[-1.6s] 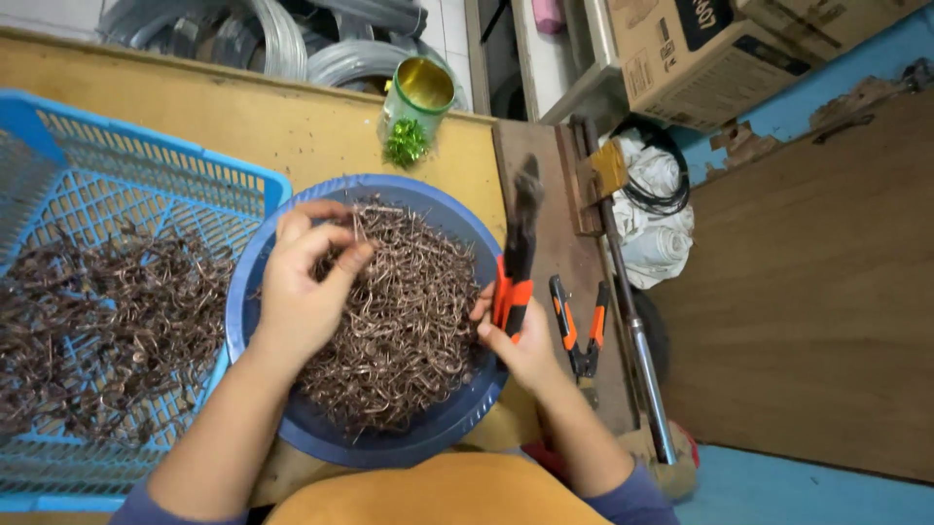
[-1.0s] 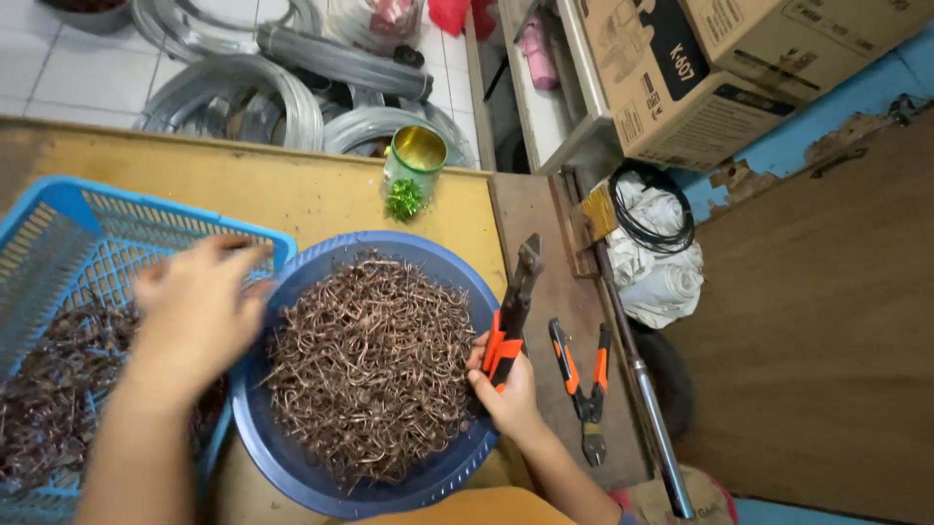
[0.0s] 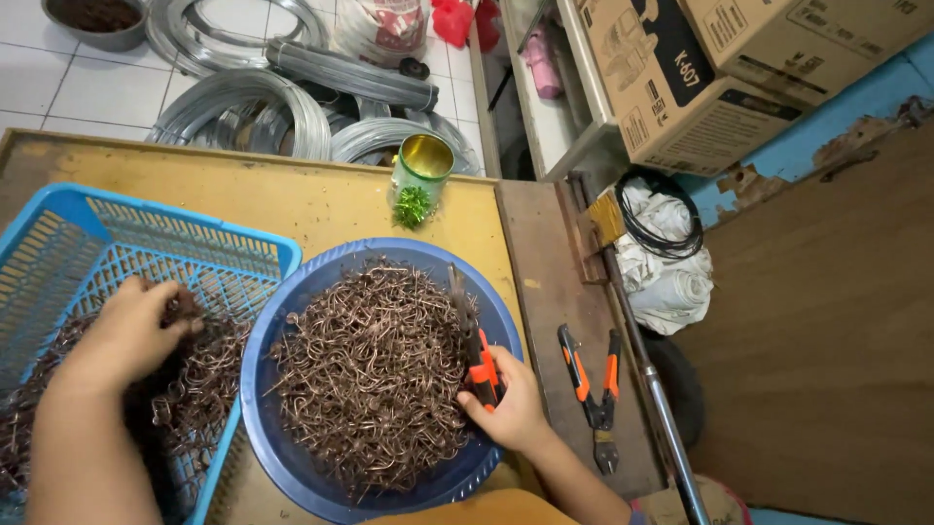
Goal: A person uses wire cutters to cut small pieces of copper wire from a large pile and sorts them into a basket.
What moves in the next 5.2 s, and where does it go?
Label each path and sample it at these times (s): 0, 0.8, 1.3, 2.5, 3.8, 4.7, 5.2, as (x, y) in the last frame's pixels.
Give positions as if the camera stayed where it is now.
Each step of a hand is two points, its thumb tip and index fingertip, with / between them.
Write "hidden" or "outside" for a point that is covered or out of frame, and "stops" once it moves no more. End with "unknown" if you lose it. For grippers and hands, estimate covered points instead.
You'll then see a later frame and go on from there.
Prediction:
small bent copper wire piece: hidden hidden hidden (161, 260) (213, 269) (226, 288) (276, 273)
left hand: (196, 326)/(184, 310) (220, 336)/(225, 305) (197, 314)/(210, 307) (180, 268)/(161, 247) (222, 268)/(209, 263) (222, 275)/(230, 290) (285, 300)/(278, 297)
right hand: (458, 391)/(472, 371) (457, 388)/(470, 364) (457, 388)/(479, 376) (456, 391)/(475, 373) (468, 391)/(479, 356) (453, 395)/(471, 354) (494, 396)/(488, 364)

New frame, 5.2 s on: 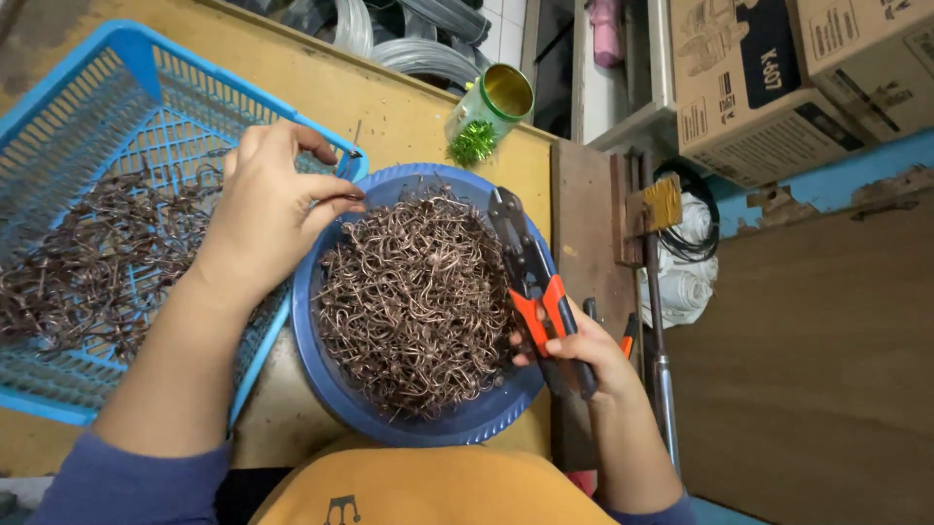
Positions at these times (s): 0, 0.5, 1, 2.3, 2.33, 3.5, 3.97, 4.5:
orange and black wire cutters: (534, 283) (544, 316) (547, 320) (513, 283) (512, 283) (499, 269) (496, 260) (502, 262)
small bent copper wire piece: (352, 172) (401, 207) (439, 227) (459, 207) (459, 207) (441, 217) stops
left hand: (356, 204)/(348, 198) (388, 231)/(400, 224) (440, 252)/(432, 243) (442, 241)/(439, 254) (447, 243)/(440, 255) (436, 245)/(437, 259) (438, 238)/(434, 251) (444, 241)/(435, 257)
right hand: (544, 347)/(539, 316) (562, 388)/(527, 343) (569, 403)/(536, 355) (531, 351)/(533, 318) (531, 351)/(532, 317) (526, 320)/(522, 265) (525, 318)/(527, 279) (509, 328)/(533, 255)

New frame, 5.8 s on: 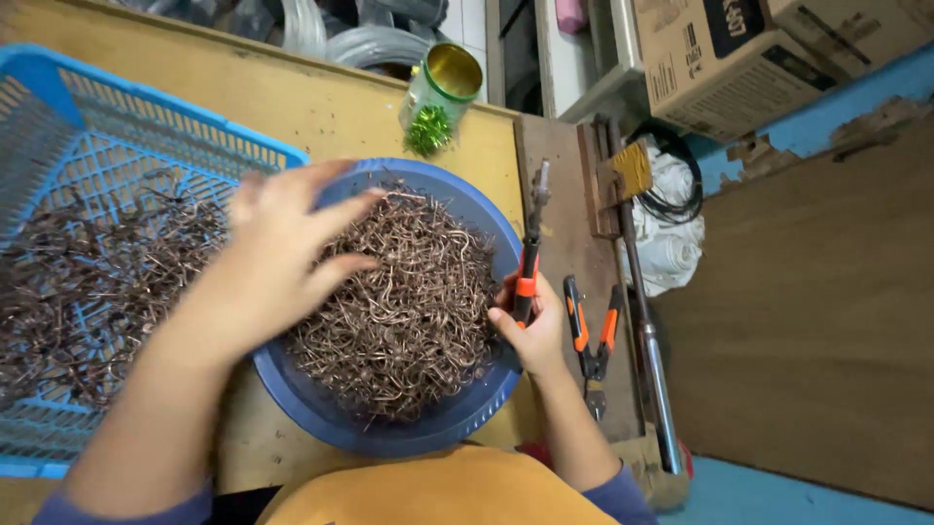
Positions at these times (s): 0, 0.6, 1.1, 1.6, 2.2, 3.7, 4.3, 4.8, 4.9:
orange and black wire cutters: (530, 260) (520, 253) (522, 247) (525, 245) (522, 250) (546, 236) (464, 266) stops
small bent copper wire piece: hidden hidden hidden (146, 214) (162, 213) (384, 209) (399, 234) stops
left hand: (369, 268)/(378, 195) (231, 248)/(172, 226) (184, 263)/(175, 260) (150, 241)/(130, 177) (166, 207)/(138, 194) (387, 248)/(382, 259) (395, 252)/(394, 266) stops
right hand: (489, 309)/(504, 285) (485, 306)/(499, 282) (487, 302)/(502, 275) (490, 302)/(506, 270) (487, 303)/(504, 272) (530, 322)/(527, 276) (500, 334)/(497, 311) (489, 328)/(496, 271) (476, 320)/(522, 233)

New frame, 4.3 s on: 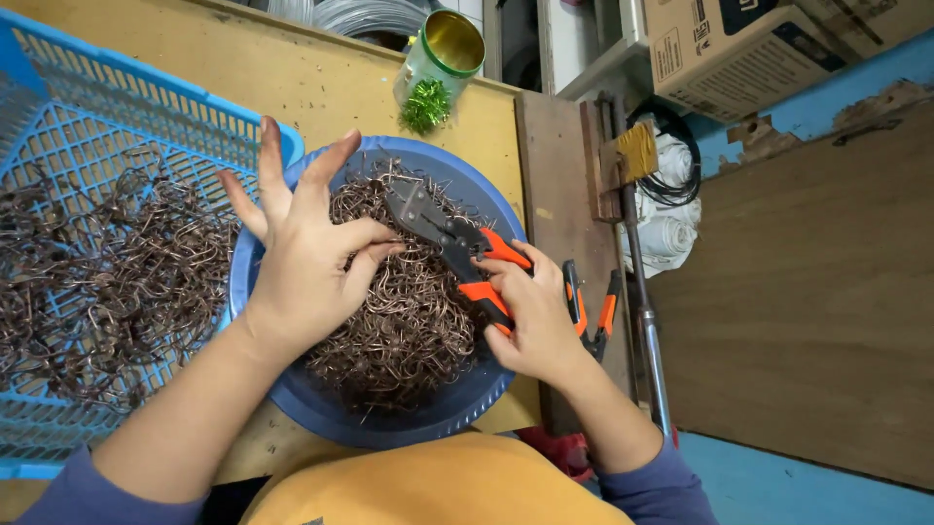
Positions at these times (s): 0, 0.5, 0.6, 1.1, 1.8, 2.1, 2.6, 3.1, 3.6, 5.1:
orange and black wire cutters: (464, 254) (462, 252) (463, 251) (458, 248) (455, 243) (455, 236) (461, 247) (470, 256) (511, 239) (460, 267)
small bent copper wire piece: (397, 222) (394, 221) (392, 225) (385, 220) (381, 214) (377, 207) (385, 223) (377, 221) hidden hidden
left hand: (392, 241)/(392, 257) (384, 239)/(398, 256) (391, 238)/(395, 253) (395, 242)/(396, 254) (393, 239)/(393, 246) (387, 234)/(390, 243) (392, 244)/(395, 253) (376, 234)/(368, 238) (425, 318)/(428, 249) (165, 248)/(142, 243)
right hand: (500, 324)/(498, 302) (489, 319)/(498, 260) (476, 311)/(526, 221) (483, 302)/(478, 239) (484, 304)/(501, 269) (496, 296)/(500, 212) (496, 298)/(508, 272) (487, 334)/(479, 314) (478, 307)/(482, 278) (447, 319)/(464, 271)

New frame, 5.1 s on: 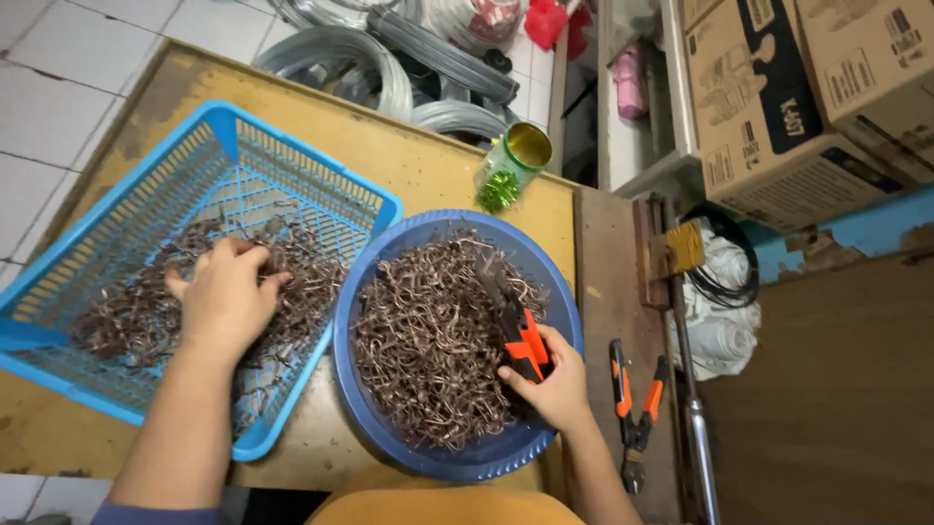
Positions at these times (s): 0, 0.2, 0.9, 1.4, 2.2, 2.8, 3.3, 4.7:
orange and black wire cutters: (515, 324) (518, 325) (518, 321) (518, 320) (516, 321) (522, 312) (562, 307) (556, 338)
small bent copper wire piece: hidden hidden (251, 233) (270, 228) (270, 240) (296, 247) (308, 246) (453, 251)
left hand: (287, 277)/(271, 272) (275, 265)/(266, 257) (255, 236)/(217, 226) (262, 250)/(266, 224) (269, 255)/(267, 236) (286, 278)/(291, 237) (304, 247)/(309, 246) (451, 273)/(462, 272)
right hand: (499, 368)/(518, 329) (500, 368)/(519, 329) (501, 368)/(519, 327) (500, 367)/(518, 329) (498, 369)/(518, 330) (527, 371)/(552, 328) (559, 356)/(552, 340) (553, 418)/(543, 389)

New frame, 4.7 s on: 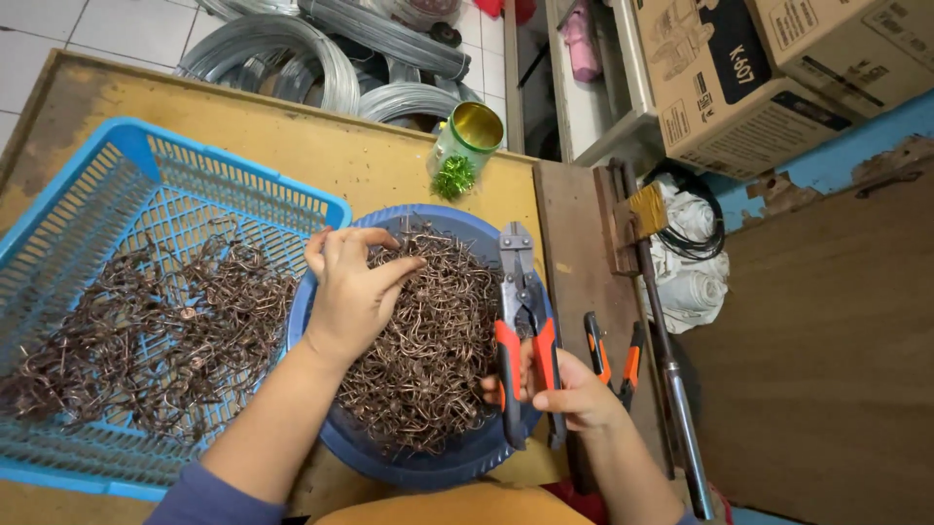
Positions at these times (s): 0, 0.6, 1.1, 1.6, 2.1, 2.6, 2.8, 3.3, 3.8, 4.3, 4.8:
orange and black wire cutters: (524, 321) (530, 297) (516, 305) (482, 299) (475, 299) (469, 294) (472, 296) (467, 294) (473, 297) (471, 290) (468, 290)
left hand: (408, 267)/(420, 264) (413, 261)/(414, 262) (408, 263)/(414, 260) (415, 270)/(418, 261) (419, 278)/(421, 271) (412, 274)/(414, 266) (418, 282)/(421, 275) (416, 276)/(419, 272) (422, 288)/(425, 281) (424, 280)/(426, 272) (427, 281)/(429, 274)
right hand: (530, 403)/(517, 374) (554, 403)/(541, 352) (522, 379)/(523, 340) (496, 377)/(485, 339) (493, 370)/(477, 335) (491, 366)/(483, 336) (495, 364)/(487, 336) (482, 363)/(495, 272) (489, 363)/(490, 278) (476, 354)/(504, 264) (485, 345)/(485, 287)

